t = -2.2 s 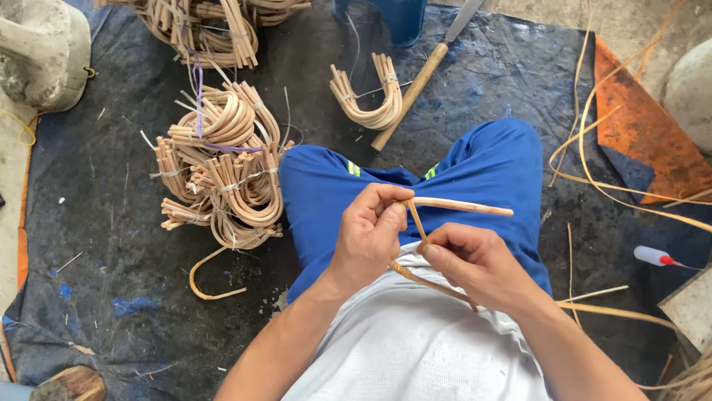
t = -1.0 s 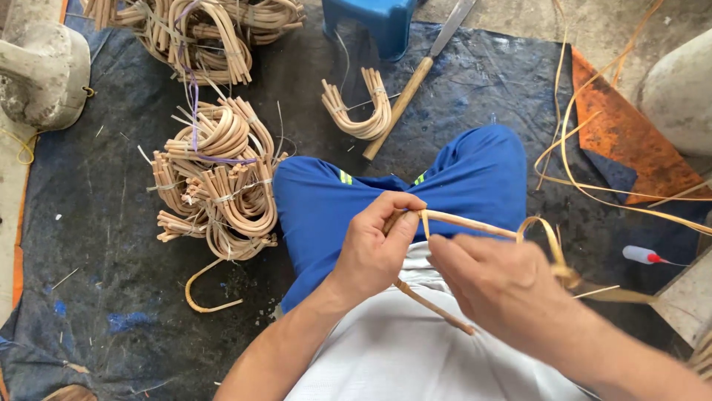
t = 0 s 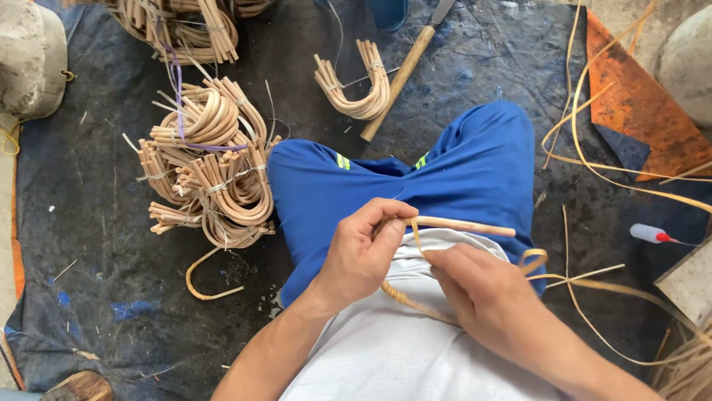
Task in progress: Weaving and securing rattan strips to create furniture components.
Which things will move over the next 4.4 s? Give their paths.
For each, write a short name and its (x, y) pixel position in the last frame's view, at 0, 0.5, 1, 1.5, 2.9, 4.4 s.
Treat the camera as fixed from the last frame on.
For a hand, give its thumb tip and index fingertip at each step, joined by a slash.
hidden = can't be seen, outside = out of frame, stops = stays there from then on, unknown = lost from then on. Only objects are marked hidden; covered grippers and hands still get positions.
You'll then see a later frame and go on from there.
U-shaped rattan cane with wrapped bend: (389, 247) (390, 254) (388, 214) (380, 203) (396, 246) (412, 257)
long thin rattan strip: (534, 262) (413, 210) (436, 212) (425, 281) (429, 250) (557, 244)
left hand: (401, 222)/(414, 216) (404, 237)/(408, 229) (399, 202)/(410, 191) (387, 191)/(395, 174) (404, 225)/(417, 217) (410, 237)/(421, 229)
right hand: (436, 280)/(427, 262) (417, 220)/(409, 195) (489, 273)/(470, 233) (424, 253)/(414, 262) (443, 281)/(443, 275) (435, 250)/(432, 244)

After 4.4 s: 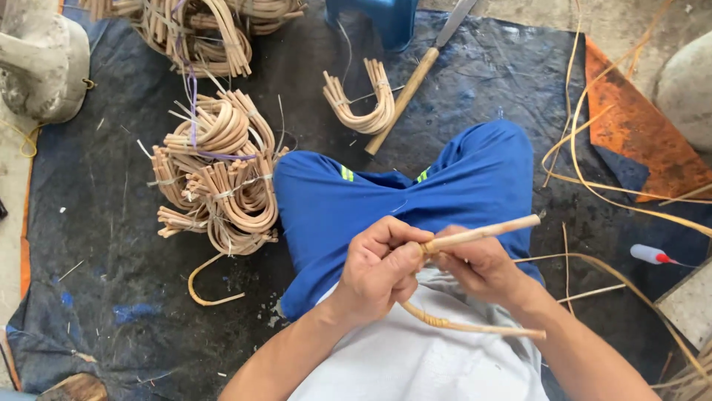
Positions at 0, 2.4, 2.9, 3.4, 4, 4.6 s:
U-shaped rattan cane with wrapped bend: (414, 267) hidden hidden (372, 230) (366, 218) (358, 231)
long thin rattan strip: (556, 256) hidden hidden (302, 77) (260, 89) (440, 49)

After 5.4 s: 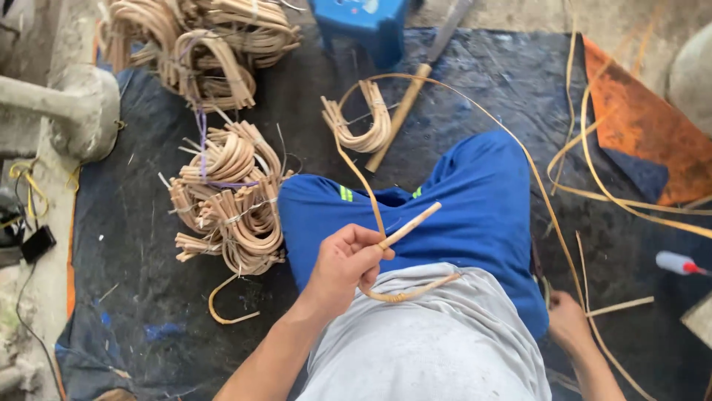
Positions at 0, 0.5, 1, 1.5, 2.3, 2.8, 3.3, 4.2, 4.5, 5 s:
U-shaped rattan cane with wrapped bend: (369, 267) (381, 268) (383, 270) (383, 272) (385, 273) (352, 274) (366, 284) (374, 276) stops
long thin rattan strip: (456, 92) (418, 72) (388, 73) (382, 74) (388, 75) (312, 165) stops
scissors with pale green handles: (542, 281) (506, 283) (485, 268) (480, 260) (482, 266) (577, 286) hidden hidden hidden hidden
left hand: (377, 247)/(380, 241) (389, 256)/(394, 249) (387, 263)/(392, 257) (390, 265)/(396, 259) (390, 266)/(397, 259) (361, 255)/(369, 248) (377, 270)/(386, 265) stops
right hand: (535, 304)/(551, 294) (491, 322)/(505, 271) (467, 303)/(486, 274) (462, 296)/(487, 274) (467, 297)/(493, 282) (575, 302)/(591, 303) (386, 258)/(385, 248) (394, 246)/(391, 243) (397, 254)/(389, 243) (398, 266)/(397, 262)

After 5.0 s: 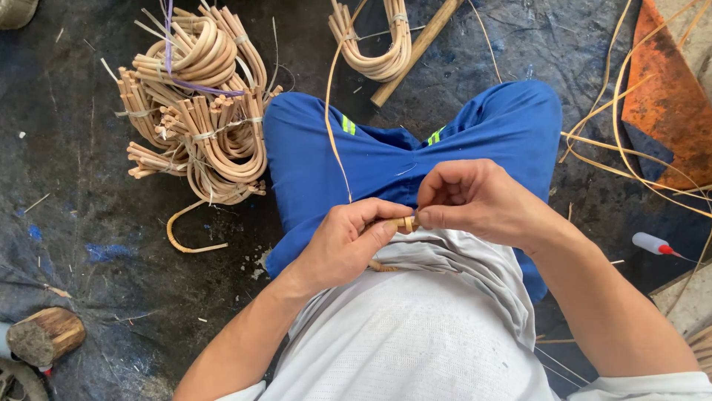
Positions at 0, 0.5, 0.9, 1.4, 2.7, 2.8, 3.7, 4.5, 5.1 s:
left hand: (395, 226)/(410, 216) (389, 219)/(404, 211) (387, 218)/(404, 208) (387, 222)/(396, 213) (399, 238)/(409, 226) (399, 237)/(408, 226) (396, 231)/(405, 223) (401, 242)/(412, 233) (394, 235)/(406, 227)
right hand: (422, 219)/(419, 215) (409, 229)/(408, 214) (411, 223)/(408, 205) (409, 221)/(403, 216) (429, 229)/(420, 228) (429, 227)/(419, 225) (412, 209)/(417, 212) (419, 230)/(425, 242) (411, 226)/(422, 228)

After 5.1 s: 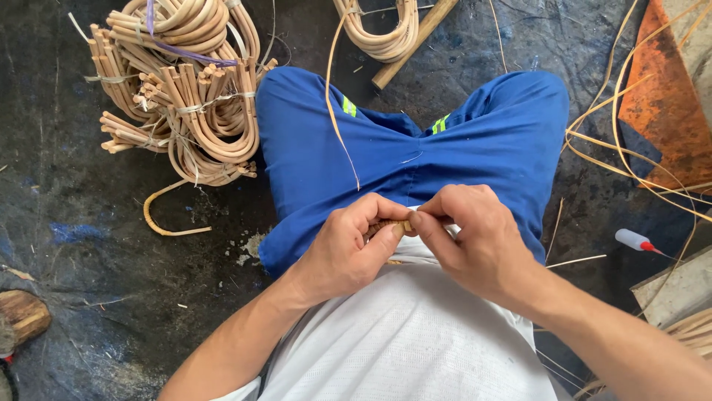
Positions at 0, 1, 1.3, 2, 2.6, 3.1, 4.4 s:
right hand: (417, 220)/(428, 222) (423, 219)/(422, 223) (420, 221)/(419, 220) (427, 233)/(416, 223) (421, 241)/(418, 234) (415, 227)/(414, 226) (420, 230)/(416, 236)

